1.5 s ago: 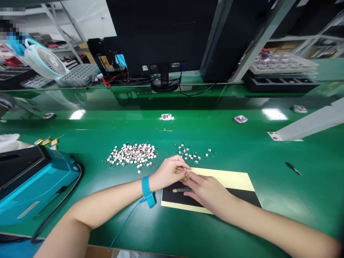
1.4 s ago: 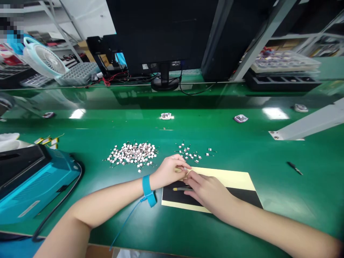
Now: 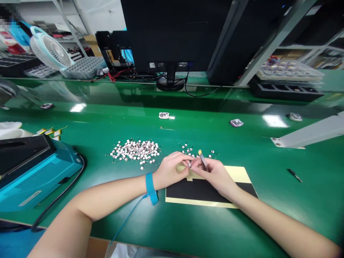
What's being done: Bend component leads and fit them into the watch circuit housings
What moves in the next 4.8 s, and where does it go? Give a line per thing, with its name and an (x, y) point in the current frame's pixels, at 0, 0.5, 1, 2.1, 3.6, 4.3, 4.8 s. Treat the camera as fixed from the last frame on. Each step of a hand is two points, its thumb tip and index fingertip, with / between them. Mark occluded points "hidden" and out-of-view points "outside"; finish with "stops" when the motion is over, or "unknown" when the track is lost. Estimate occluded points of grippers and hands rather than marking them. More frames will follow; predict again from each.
tweezers with yellow end: (204, 161) (203, 160) (203, 158) (206, 157) (189, 187) (189, 185) (204, 181)
left hand: (188, 167)/(194, 162) (188, 168)/(189, 161) (188, 169)/(187, 164) (189, 168)/(189, 165) (165, 154)/(164, 154) (184, 166)/(189, 166) (190, 177)/(193, 177)
right hand: (191, 167)/(194, 171) (190, 166)/(192, 170) (189, 167)/(196, 171) (190, 167)/(196, 167) (190, 188)/(187, 179) (190, 187)/(190, 183) (202, 179)/(206, 182)

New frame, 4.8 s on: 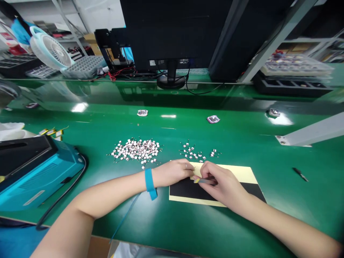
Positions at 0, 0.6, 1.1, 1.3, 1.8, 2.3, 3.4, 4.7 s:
tweezers with yellow end: (206, 181) (214, 161) (206, 155) (205, 156) (204, 157) (205, 156) (209, 156) (209, 201)
white watch circuit housing: (142, 113) (142, 113) (142, 113) (142, 113) (142, 113) (142, 113) (142, 113) (122, 113)
left hand: (192, 176)/(195, 176) (187, 160)/(190, 158) (192, 163)/(190, 159) (192, 164)/(190, 159) (192, 165)/(191, 162) (193, 167)/(191, 164) (193, 168)/(192, 160) (124, 120)/(122, 116)
right hand: (204, 178)/(208, 182) (198, 165)/(201, 167) (193, 161)/(194, 165) (192, 162)/(194, 167) (191, 165)/(194, 168) (191, 164)/(195, 168) (191, 165)/(201, 165) (197, 191)/(213, 198)

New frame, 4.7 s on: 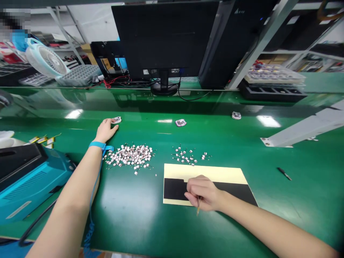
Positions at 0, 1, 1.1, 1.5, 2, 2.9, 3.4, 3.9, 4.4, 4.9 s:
tweezers with yellow end: (198, 203) (204, 173) (204, 173) (204, 178) (206, 180) (212, 177) (205, 173) stops
left hand: (118, 126)/(116, 122) (117, 126)/(113, 119) (117, 126)/(112, 119) (115, 126)/(110, 119) stops
right hand: (188, 194)/(202, 200) (198, 164)/(199, 178) (197, 166)/(197, 179) (192, 173)/(194, 185) (195, 174)/(195, 185) (201, 172)/(197, 179) (193, 168)/(194, 180) (192, 166)/(195, 178) (192, 167)/(194, 179) (195, 165)/(195, 179)

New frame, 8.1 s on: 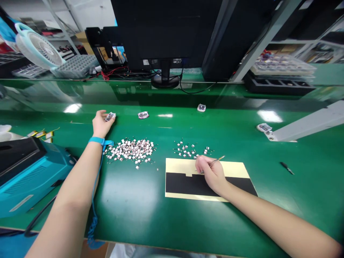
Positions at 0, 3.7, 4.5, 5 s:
tweezers with yellow end: (211, 164) (146, 144) hidden hidden
white watch circuit housing: (110, 117) (132, 129) (133, 134) (115, 137)
left hand: (115, 118)/(106, 112) (133, 153)/(102, 148) (127, 160)/(113, 163) (117, 175)/(105, 147)

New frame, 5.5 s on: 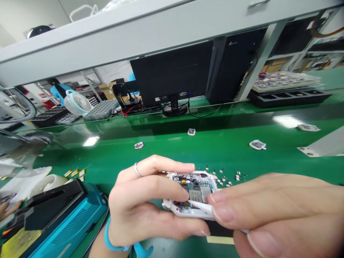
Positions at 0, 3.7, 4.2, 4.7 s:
tweezers with yellow end: (231, 221) hidden (264, 203) (270, 198)
white watch circuit housing: (191, 193) (143, 144) stops
purple watch circuit housing: (139, 145) (147, 128) (197, 182) (190, 165)
left hand: (210, 230)/(189, 202) (149, 137)/(141, 118) (188, 194)/(194, 154) (187, 181)/(191, 181)

